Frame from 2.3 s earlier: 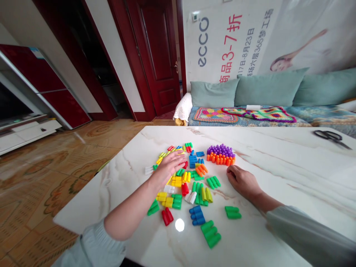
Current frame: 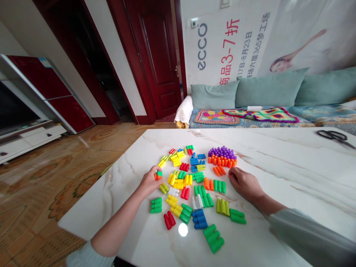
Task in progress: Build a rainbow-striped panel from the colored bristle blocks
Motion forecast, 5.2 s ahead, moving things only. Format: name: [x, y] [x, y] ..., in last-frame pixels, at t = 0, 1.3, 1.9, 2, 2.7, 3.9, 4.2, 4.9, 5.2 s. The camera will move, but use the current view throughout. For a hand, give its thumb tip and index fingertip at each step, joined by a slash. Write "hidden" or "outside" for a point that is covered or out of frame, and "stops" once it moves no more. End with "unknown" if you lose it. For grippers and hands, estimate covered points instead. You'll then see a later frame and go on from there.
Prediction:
orange block: [219, 171] [219, 171] [219, 171] [219, 171] [219, 171] [212, 171] [211, 172] [214, 169] [214, 168]
orange block: [157, 176] [191, 197] stops
left hand: [163, 181]/[161, 173] [191, 164]/[192, 158] [177, 147]/[178, 155] [178, 147]/[179, 153] [197, 155]/[198, 156] [186, 220]/[186, 199] stops
right hand: [230, 174]/[231, 177] [231, 174]/[231, 177] [231, 174]/[231, 177] [232, 175]/[231, 177] [230, 174]/[226, 166] [227, 172]/[227, 175] [212, 166]/[211, 166] [215, 167]/[215, 169] [217, 172]/[219, 178]

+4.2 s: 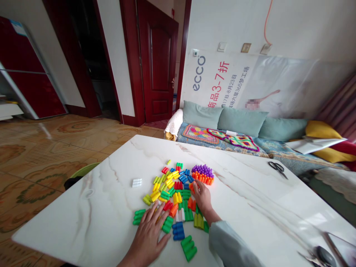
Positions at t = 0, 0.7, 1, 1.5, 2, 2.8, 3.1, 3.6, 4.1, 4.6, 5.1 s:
orange block: [192, 187] [195, 185] [196, 184] [196, 180] [196, 179] [196, 179] [196, 179] [196, 179] [196, 179] hidden hidden
orange block: [192, 204] [192, 204] [192, 204] [192, 204] [192, 204] [202, 187] [207, 187] [206, 184] stops
right hand: [194, 182]/[193, 182] [197, 184]/[197, 185] [198, 189]/[198, 193] [195, 190]/[194, 183] [193, 192]/[194, 191] [202, 189]/[203, 189] [209, 189]/[211, 188] [204, 192]/[202, 189] [204, 191]/[202, 189] [203, 191]/[200, 189] [201, 199]/[200, 197]

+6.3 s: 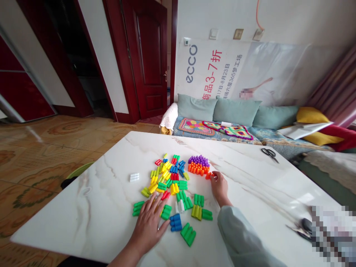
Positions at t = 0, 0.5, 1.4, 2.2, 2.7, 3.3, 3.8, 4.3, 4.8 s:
white block: [134, 177] [134, 177] [134, 177] [134, 177] [134, 177] [134, 177] [134, 177] [148, 177] hidden
green block: [188, 234] [188, 234] [188, 234] [188, 234] [188, 234] [175, 215] stops
lime green block: [197, 212] [197, 212] [197, 212] [197, 212] [196, 212] [189, 211] stops
green block: [138, 208] [138, 208] [138, 208] [138, 208] [138, 208] [138, 208] [140, 201] stops
right hand: [213, 176]/[212, 173] [209, 178]/[207, 179] [208, 179]/[205, 179] [204, 188]/[203, 182] [198, 211]/[202, 194] [192, 209]/[198, 195] [185, 215]/[192, 198] stops

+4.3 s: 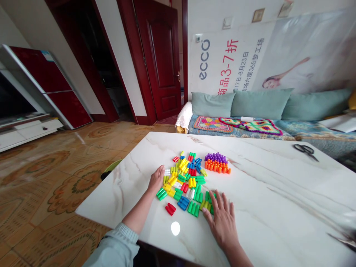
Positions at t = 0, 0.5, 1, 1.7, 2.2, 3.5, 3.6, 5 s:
lime green block: [205, 206] [205, 206] [205, 206] [205, 206] hidden [201, 210] [203, 207] [191, 206]
red block: [191, 158] [191, 158] [194, 179] [203, 236] hidden hidden hidden hidden
left hand: [162, 168]/[164, 166] [188, 153]/[188, 150] [194, 157]/[196, 156] [189, 192]/[185, 188] [191, 202]/[193, 193] [191, 217]/[195, 202] [190, 210]/[194, 196] [188, 200]/[186, 184]

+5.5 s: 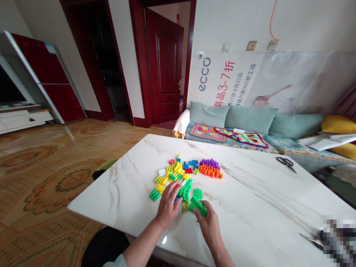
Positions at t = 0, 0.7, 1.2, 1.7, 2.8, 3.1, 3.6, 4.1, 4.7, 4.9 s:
green block: [198, 194] [198, 194] [198, 194] [198, 194] [198, 194] [198, 194] [198, 194] [198, 194] [200, 180] [209, 180]
green block: [199, 206] [199, 210] [217, 208] [213, 209] [207, 180] [203, 175] [202, 173] stops
green block: [191, 208] [185, 217] [192, 204] stops
left hand: [180, 198]/[182, 186] [188, 217]/[189, 222] [179, 178]/[180, 172] [199, 220]/[201, 200] [188, 218]/[190, 197] [188, 218]/[190, 196] unknown
right hand: [195, 207]/[198, 203] [202, 211]/[201, 208] [217, 211]/[217, 208] [214, 210]/[214, 208] [209, 181]/[207, 180] [206, 179]/[206, 181] [203, 183]/[200, 179] [197, 183]/[196, 178] [200, 183]/[199, 180] [210, 181]/[210, 179]

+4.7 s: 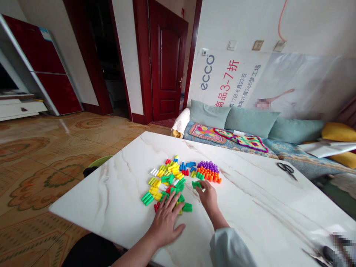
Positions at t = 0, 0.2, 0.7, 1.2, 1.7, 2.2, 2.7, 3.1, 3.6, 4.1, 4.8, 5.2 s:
lime green block: [180, 213] [180, 213] [180, 213] [180, 213] [180, 213] [180, 213] [180, 213] [176, 221] stops
green block: [197, 184] [206, 185] [205, 185] [208, 181] stops
green block: hidden hidden hidden hidden hidden [180, 186] [180, 186] [180, 186] [182, 191] [220, 193] [218, 187] [219, 186]
left hand: [181, 225]/[185, 205] [181, 225]/[186, 205] [181, 224]/[185, 204] [181, 224]/[186, 204] [181, 224]/[185, 204] [182, 225]/[185, 204] [182, 225]/[183, 205] [179, 224]/[180, 212] [177, 221]/[182, 206] [178, 221]/[182, 210] [177, 221]/[182, 208] [178, 221]/[182, 207]
right hand: [197, 188]/[196, 185] [208, 187]/[208, 184] [204, 192]/[202, 194] [202, 192]/[202, 185] [201, 192]/[202, 184] [189, 201]/[192, 198] [197, 209]/[190, 201] [178, 197]/[177, 192] [184, 192]/[183, 187] [223, 194]/[219, 190] [223, 191]/[224, 190] [215, 194]/[213, 190]

